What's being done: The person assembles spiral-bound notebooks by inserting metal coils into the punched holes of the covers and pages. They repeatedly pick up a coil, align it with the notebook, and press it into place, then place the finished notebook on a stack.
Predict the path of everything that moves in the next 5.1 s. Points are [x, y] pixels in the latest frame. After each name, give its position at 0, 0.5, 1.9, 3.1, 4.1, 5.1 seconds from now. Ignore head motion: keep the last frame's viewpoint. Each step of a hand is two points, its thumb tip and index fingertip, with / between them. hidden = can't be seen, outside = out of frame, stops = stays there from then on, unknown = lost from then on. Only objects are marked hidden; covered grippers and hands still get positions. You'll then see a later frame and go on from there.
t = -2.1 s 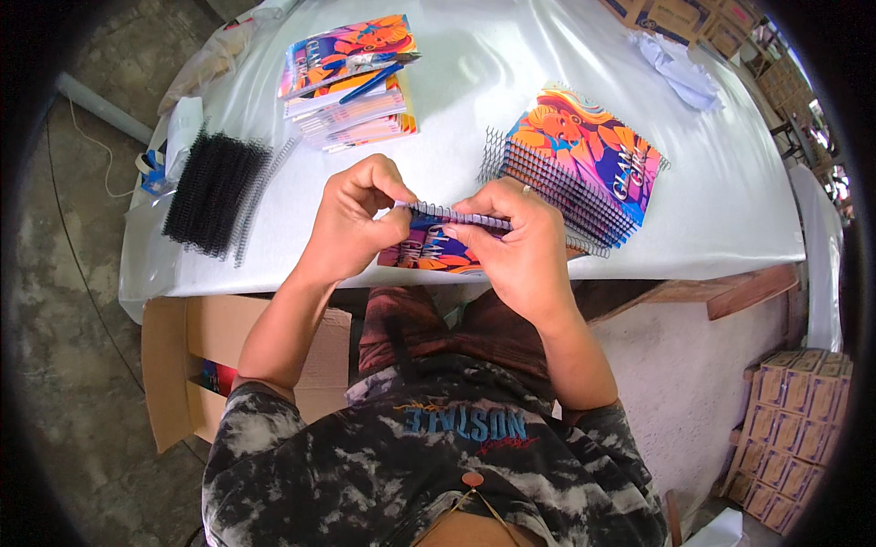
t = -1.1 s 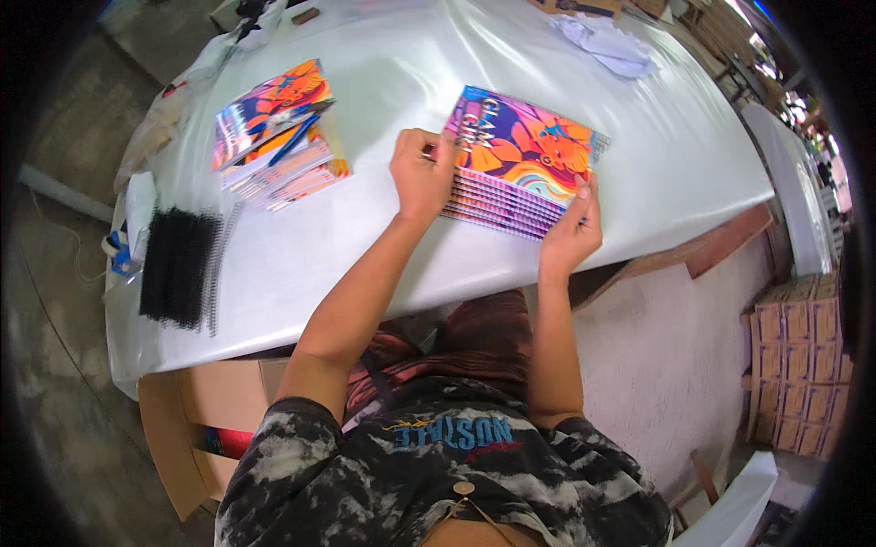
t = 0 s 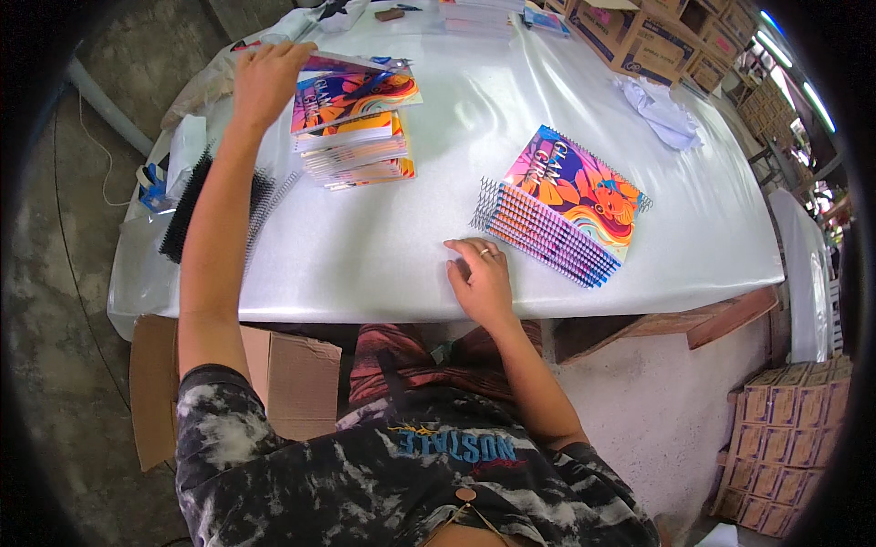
colorful Glam Girl notebook: [345, 63] [331, 79] [449, 251] [457, 240] [463, 245] [491, 245]
black metal spiral coil: hidden hidden hidden hidden [369, 187] [425, 256]
left hand: [298, 60]/[311, 46] [281, 75]/[308, 66] [394, 262]/[395, 243] [307, 188]/[313, 185] [381, 204]/[378, 186] [386, 253]/[400, 214]
right hand: [455, 265]/[454, 243] [453, 268]/[451, 252] [488, 261]/[495, 244] [508, 257]/[505, 232] [511, 264]/[509, 238] [536, 267]/[534, 243]

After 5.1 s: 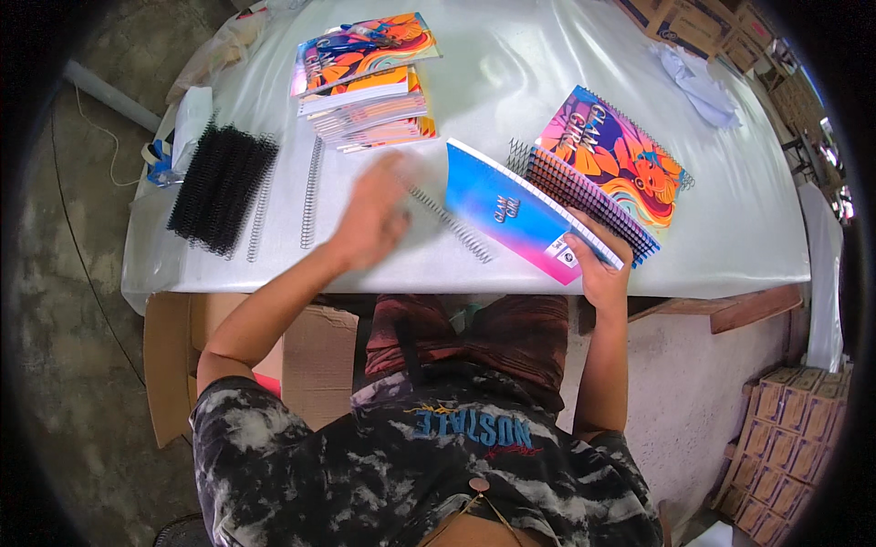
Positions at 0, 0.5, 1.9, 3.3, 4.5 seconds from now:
colorful Glam Girl notebook: [520, 212] [529, 209] [481, 228] [451, 263] [446, 263]
black metal spiral coil: [446, 219] [435, 137] [404, 171] [340, 194] [390, 226]
left hand: [404, 215]/[418, 173] [427, 139]/[427, 149] [403, 180]/[406, 156] [353, 201]/[261, 125] [442, 304]/[386, 223]
right hand: [568, 237]/[567, 210] [577, 235]/[580, 207] [531, 256]/[523, 230] [496, 294]/[488, 267] [476, 289]/[468, 263]

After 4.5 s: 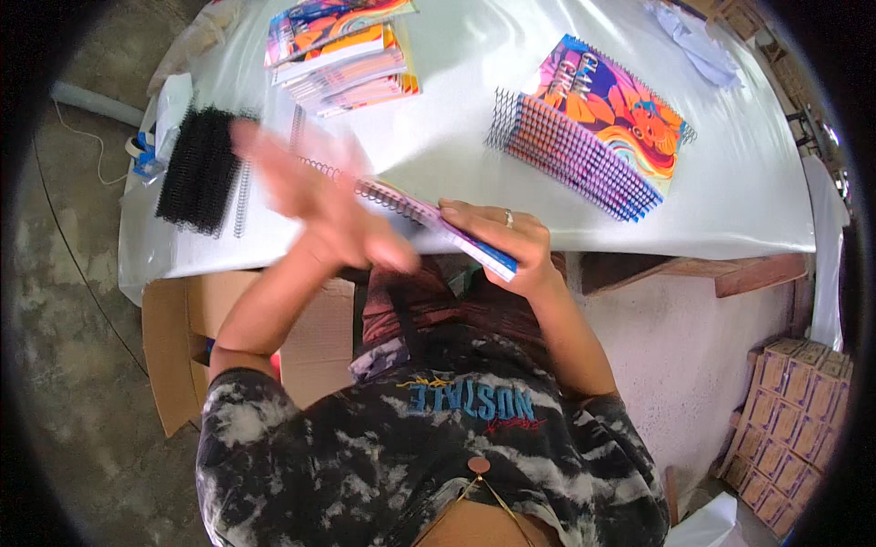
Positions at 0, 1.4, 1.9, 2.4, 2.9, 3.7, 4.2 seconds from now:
colorful Glam Girl notebook: [427, 223] [431, 137] [387, 231] [616, 34] [613, 111] [608, 105] [608, 105]
colorful Glam Girl notebook: [337, 23] [337, 23] [337, 23] [337, 23] [337, 23] [334, 21] outside
black metal spiral coil: [367, 189] [423, 157] [414, 177] [610, 100] [594, 138] [587, 137] [587, 137]
left hand: [430, 268]/[357, 184] [379, 257]/[353, 169] [370, 172]/[373, 157] [495, 29]/[483, 20] [526, 77]/[527, 73] [351, 62]/[344, 39] [299, 12]/outside
right hand: [464, 251]/[452, 222] [365, 294]/[386, 150] [400, 190]/[416, 174] [702, 127]/[720, 121] [655, 168]/[677, 165] [656, 208]/[690, 201] [527, 134]/[497, 108]

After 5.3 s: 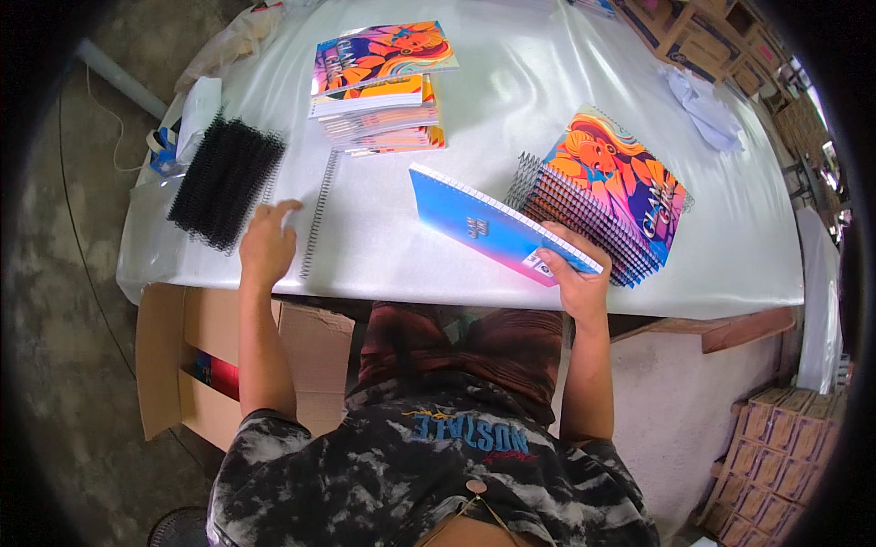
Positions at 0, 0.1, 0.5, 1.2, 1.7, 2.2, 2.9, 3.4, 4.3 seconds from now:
colorful Glam Girl notebook: [493, 227] [494, 227] [497, 223] [498, 222] [494, 231] [493, 233] [490, 229] [482, 236] [472, 248]
black metal spiral coil: [320, 215] [327, 213] [369, 208] [407, 159] [336, 210] [317, 221] [412, 173] [426, 189] [417, 200]
left hand: [285, 229]/[296, 202] [309, 242]/[322, 208] [379, 211]/[381, 211] [415, 157]/[407, 164] [406, 186]/[410, 175] [413, 171]/[416, 175] [399, 184]/[414, 158] [402, 190]/[403, 170] [408, 204]/[424, 145]
right hand: [541, 254]/[543, 228] [543, 251]/[545, 225] [547, 250]/[553, 221] [547, 248]/[549, 222] [544, 254]/[545, 231] [542, 259]/[539, 232] [539, 257]/[533, 236] [523, 272]/[521, 244] [513, 271]/[508, 248]

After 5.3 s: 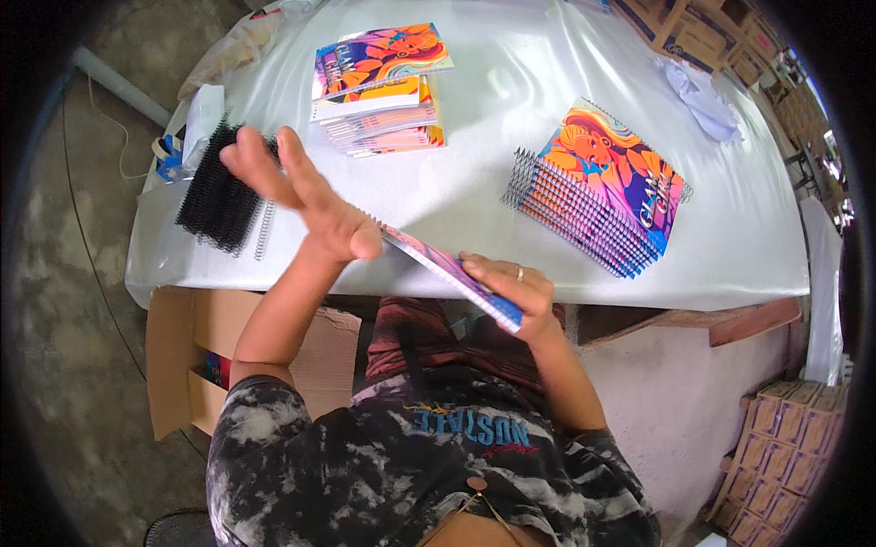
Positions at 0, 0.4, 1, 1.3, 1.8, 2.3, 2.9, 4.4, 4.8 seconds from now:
colorful Glam Girl notebook: [438, 267] [445, 258] [436, 250] [443, 242] [423, 233] [400, 222] [435, 201] [629, 167] [622, 170]
black metal spiral coil: [367, 219] [341, 187] [363, 190] [372, 164] [406, 211] [400, 209] [429, 187] [648, 140] [644, 143]
left hand: [407, 280]/[324, 166] [424, 258]/[404, 195] [458, 296]/[422, 192] [474, 205]/[459, 194] [453, 271]/[421, 174] [457, 364]/[467, 281] [352, 290]/[354, 232] [568, 127]/[557, 140] [518, 115]/[508, 107]
right hand: [477, 290]/[471, 263] [478, 282]/[477, 254] [477, 275]/[472, 245] [472, 253]/[469, 222] [473, 265]/[455, 225] [456, 259]/[441, 215] [378, 321]/[369, 208] [660, 229]/[663, 227] [651, 241]/[666, 245]

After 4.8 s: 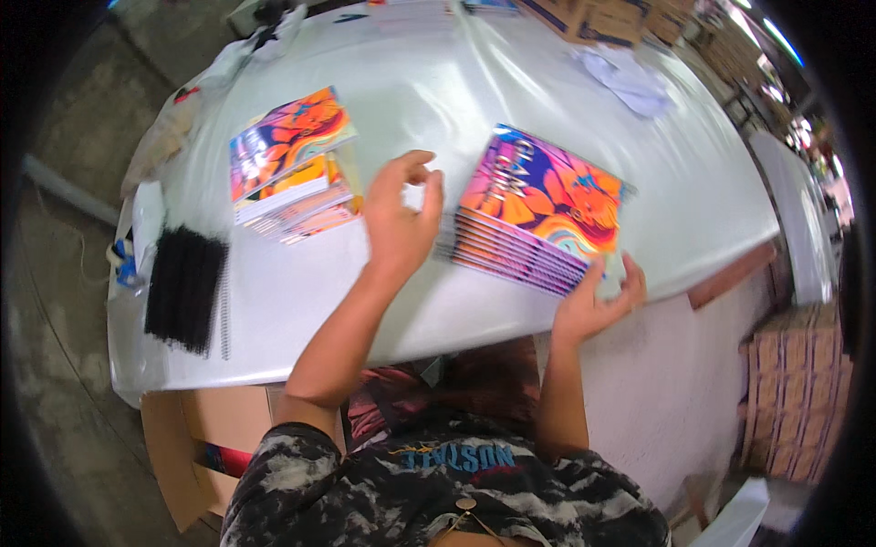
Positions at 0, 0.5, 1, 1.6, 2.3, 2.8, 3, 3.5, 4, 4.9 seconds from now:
colorful Glam Girl notebook: [287, 141] [287, 141] [287, 141] [287, 141] [287, 141] [313, 161] [355, 54] [362, 172] [353, 307] [386, 314]
blue-handled pliers: hidden hidden hidden hidden [224, 138] [195, 183] [275, 201] [289, 208] [303, 215] [303, 215]
left hand: [430, 170]/[418, 164] [240, 130]/[240, 119] [292, 128]/[295, 120] [277, 154]/[271, 152] [235, 143]/[239, 143] [187, 183]/[194, 164] [269, 185]/[257, 170] [314, 290]/[313, 241] [319, 308]/[319, 291] [236, 292]/[228, 285]
right hand: [599, 262]/[616, 263] [423, 316]/[419, 297] [427, 324]/[422, 306] [360, 257]/[385, 202] [390, 299]/[396, 242] [384, 160]/[376, 143] [454, 96]/[457, 88] [396, 347]/[397, 272] [407, 328]/[407, 313] [447, 324]/[435, 294]

